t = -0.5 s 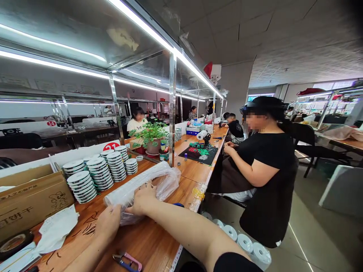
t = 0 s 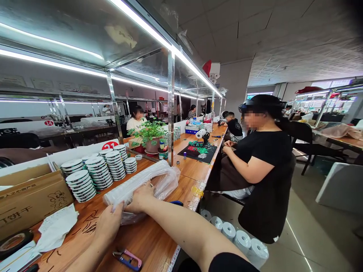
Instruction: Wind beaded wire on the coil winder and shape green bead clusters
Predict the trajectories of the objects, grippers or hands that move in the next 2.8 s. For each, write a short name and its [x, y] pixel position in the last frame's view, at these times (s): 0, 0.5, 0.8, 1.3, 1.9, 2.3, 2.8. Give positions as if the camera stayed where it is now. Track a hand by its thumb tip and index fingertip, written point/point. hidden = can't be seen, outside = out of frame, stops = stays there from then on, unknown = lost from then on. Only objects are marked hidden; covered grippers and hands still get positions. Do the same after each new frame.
clear plastic bag: [143, 190] [140, 196] [138, 200] stops
stack of white plastic spools: [134, 199] [159, 179] [146, 206] hidden hidden hidden hidden
right hand: [124, 211]/[137, 189] [159, 185]/[153, 179] [167, 194]/[138, 200] unknown

